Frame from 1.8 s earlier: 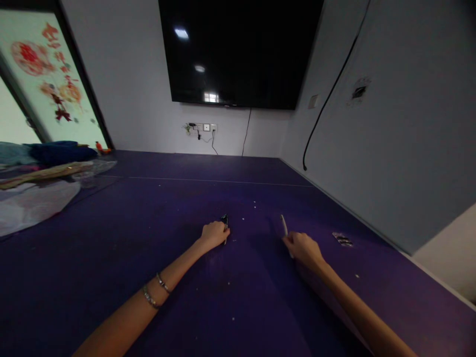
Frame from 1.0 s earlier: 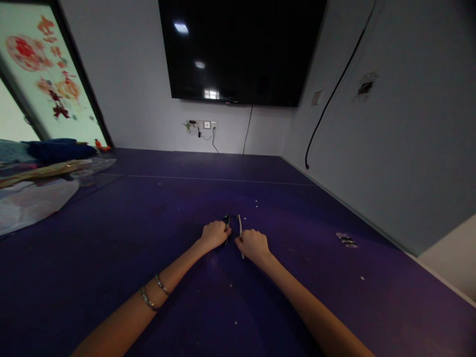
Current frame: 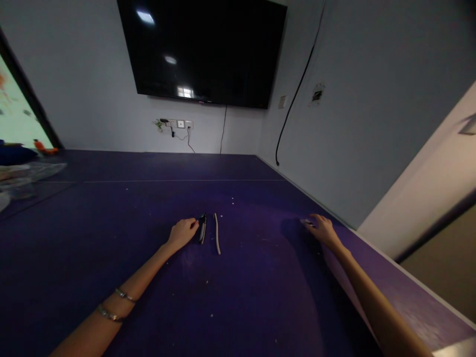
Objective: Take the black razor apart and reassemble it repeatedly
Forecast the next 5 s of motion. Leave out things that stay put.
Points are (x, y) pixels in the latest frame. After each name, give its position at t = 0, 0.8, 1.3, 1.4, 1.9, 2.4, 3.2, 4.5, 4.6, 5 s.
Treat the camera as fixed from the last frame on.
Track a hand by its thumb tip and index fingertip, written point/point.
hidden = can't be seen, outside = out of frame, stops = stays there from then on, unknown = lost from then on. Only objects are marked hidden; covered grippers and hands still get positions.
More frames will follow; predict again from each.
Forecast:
clear pack of razor cartridges: (307, 222) (309, 225) (272, 218) (257, 219) (228, 224) stops
left hand: (198, 222)/(195, 230) (198, 224)/(197, 230) (199, 225)/(199, 231) (199, 225)/(199, 231) (200, 226)/(199, 231) (198, 226)/(198, 232) (205, 233)/(200, 240) (168, 218)/(166, 213) stops
right hand: (306, 223)/(308, 217) (308, 228)/(307, 218) (270, 221)/(273, 211) (255, 223)/(257, 212) (225, 231)/(227, 215) (228, 223)/(229, 222) (215, 241)/(219, 247) (258, 216)/(257, 212) stops

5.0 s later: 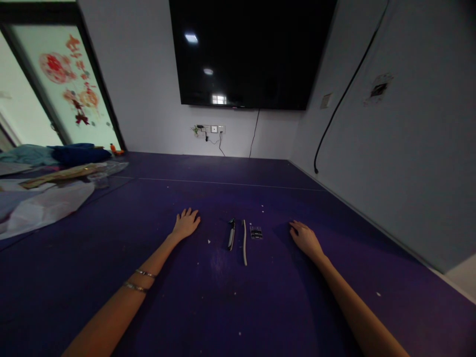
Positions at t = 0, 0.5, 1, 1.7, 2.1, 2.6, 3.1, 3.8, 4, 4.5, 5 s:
black and silver razor handle: (231, 236) (231, 236) (231, 236) (232, 238) (221, 217) (210, 216) (211, 220) (212, 222) (212, 222) (222, 218) (240, 227)
black razor blade head: (231, 222) (231, 222) (231, 222) (226, 213) (222, 207) (216, 208) (217, 213) (219, 216) (219, 216) (227, 207) (243, 220)
left hand: (199, 217)/(198, 211) (199, 218)/(197, 211) (213, 219)/(213, 221) (238, 228)/(234, 232) (224, 206)/(223, 214) (214, 210)/(216, 213) (215, 211)/(215, 218) (218, 212)/(215, 221) (218, 213)/(216, 220) (225, 209)/(226, 220) (241, 223)/(241, 237)
right hand: (292, 229)/(289, 224) (292, 229)/(289, 223) (292, 228)/(289, 223) (292, 228)/(289, 224) (291, 228)/(289, 223) (292, 228)/(289, 224) (292, 228)/(289, 223) (292, 228)/(289, 223) (292, 228)/(289, 223) (291, 228)/(289, 224) (278, 214)/(273, 212)

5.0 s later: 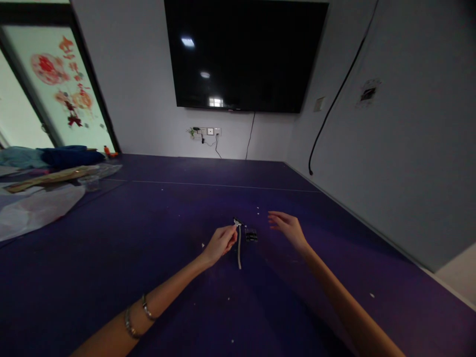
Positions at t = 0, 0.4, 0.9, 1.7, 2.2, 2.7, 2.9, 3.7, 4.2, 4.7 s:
black and silver razor handle: (234, 230) (242, 236) (242, 236) (241, 236) (242, 236) (242, 236) (242, 236) (240, 233) (214, 205) (214, 204)
black razor blade head: (237, 222) (246, 229) (246, 230) (245, 231) (247, 231) (246, 231) (246, 231) (248, 225) (223, 219) (221, 220)
left hand: (236, 226)/(235, 240) (244, 234)/(242, 250) (244, 235)/(243, 249) (243, 235)/(241, 248) (244, 237)/(241, 250) (243, 236)/(241, 250) (243, 236)/(241, 250) (241, 233)/(239, 246) (217, 200)/(220, 213) (216, 198)/(219, 212)
right hand: (272, 216)/(268, 214) (250, 229)/(245, 226) (250, 229)/(245, 231) (250, 233)/(247, 232) (250, 233)/(248, 231) (250, 233)/(247, 232) (250, 233)/(248, 232) (252, 229)/(250, 226) (227, 221)/(223, 218) (223, 223)/(220, 222)

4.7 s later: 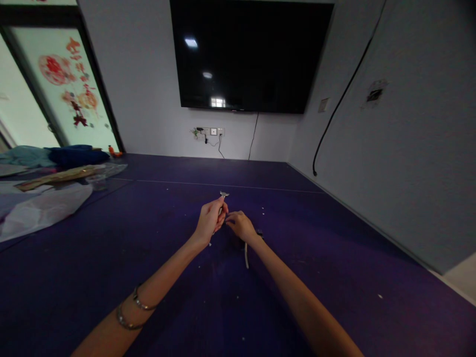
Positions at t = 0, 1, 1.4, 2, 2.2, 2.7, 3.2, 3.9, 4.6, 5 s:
black and silver razor handle: (222, 203) (233, 230) (241, 225) (245, 232) (243, 232) (247, 234) hidden hidden hidden (245, 232)
white toothbrush: (246, 248) (254, 223) (279, 218) (272, 224) (269, 227) (273, 224) (267, 230) (267, 230) (270, 230) (272, 229)
left hand: (224, 198)/(227, 211) (244, 218)/(240, 227) (243, 222)/(248, 226) (248, 233)/(252, 234) stops
right hand: (228, 222)/(225, 222) (257, 229)/(256, 239) (286, 224)/(284, 234) (280, 228)/(273, 226) (279, 231)/(272, 228) (281, 229)/(274, 226) (279, 233)/(271, 228) stops

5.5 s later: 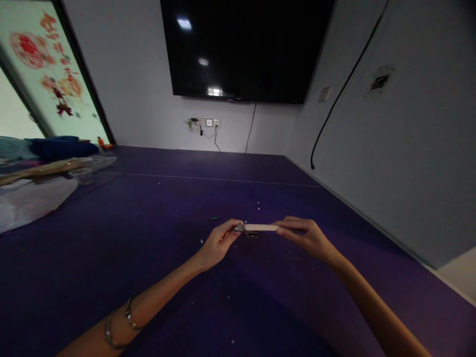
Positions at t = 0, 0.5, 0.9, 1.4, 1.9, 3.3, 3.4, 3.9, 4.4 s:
white toothbrush: (269, 228) (269, 229) (263, 229) (266, 227) (269, 224) (258, 266) (264, 254) (260, 253) (255, 265)
right hand: (278, 231)/(270, 225) (279, 231)/(271, 227) (276, 232)/(267, 226) (278, 229)/(270, 225) (280, 228)/(272, 224) (264, 272)/(255, 285) (266, 267)/(258, 278) (261, 268)/(254, 280) (258, 275)/(249, 289)

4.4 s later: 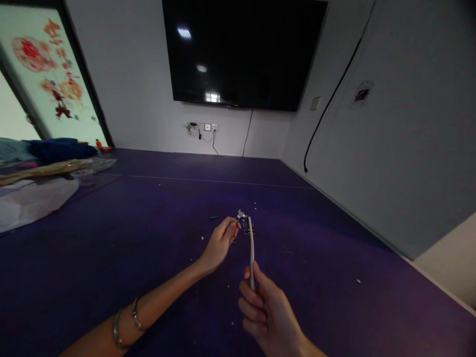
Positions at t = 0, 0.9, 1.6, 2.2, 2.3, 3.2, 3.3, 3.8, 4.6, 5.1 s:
black and silver razor handle: (238, 220) (238, 221) (236, 218) (233, 226) (233, 228) (235, 229) (235, 230) (239, 239) (232, 224) (230, 224)
white toothbrush: (252, 253) (251, 248) (247, 253) (282, 196) (283, 198) (258, 224) (258, 224) (260, 225) (261, 207) (237, 236)
left hand: (237, 222)/(241, 230) (237, 224)/(241, 230) (236, 223)/(240, 228) (241, 228)/(236, 227) (241, 227)/(237, 228) (239, 229)/(242, 229) (239, 229)/(243, 230) (245, 232)/(249, 235) (236, 223)/(239, 223) (236, 223)/(237, 221)
right hand: (255, 260)/(247, 274) (252, 257)/(245, 269) (248, 262)/(240, 276) (281, 203)/(278, 217) (282, 204)/(279, 219) (262, 225)/(275, 237) (262, 225)/(275, 238) (264, 226)/(275, 239) (265, 215)/(261, 225) (239, 247)/(233, 256)

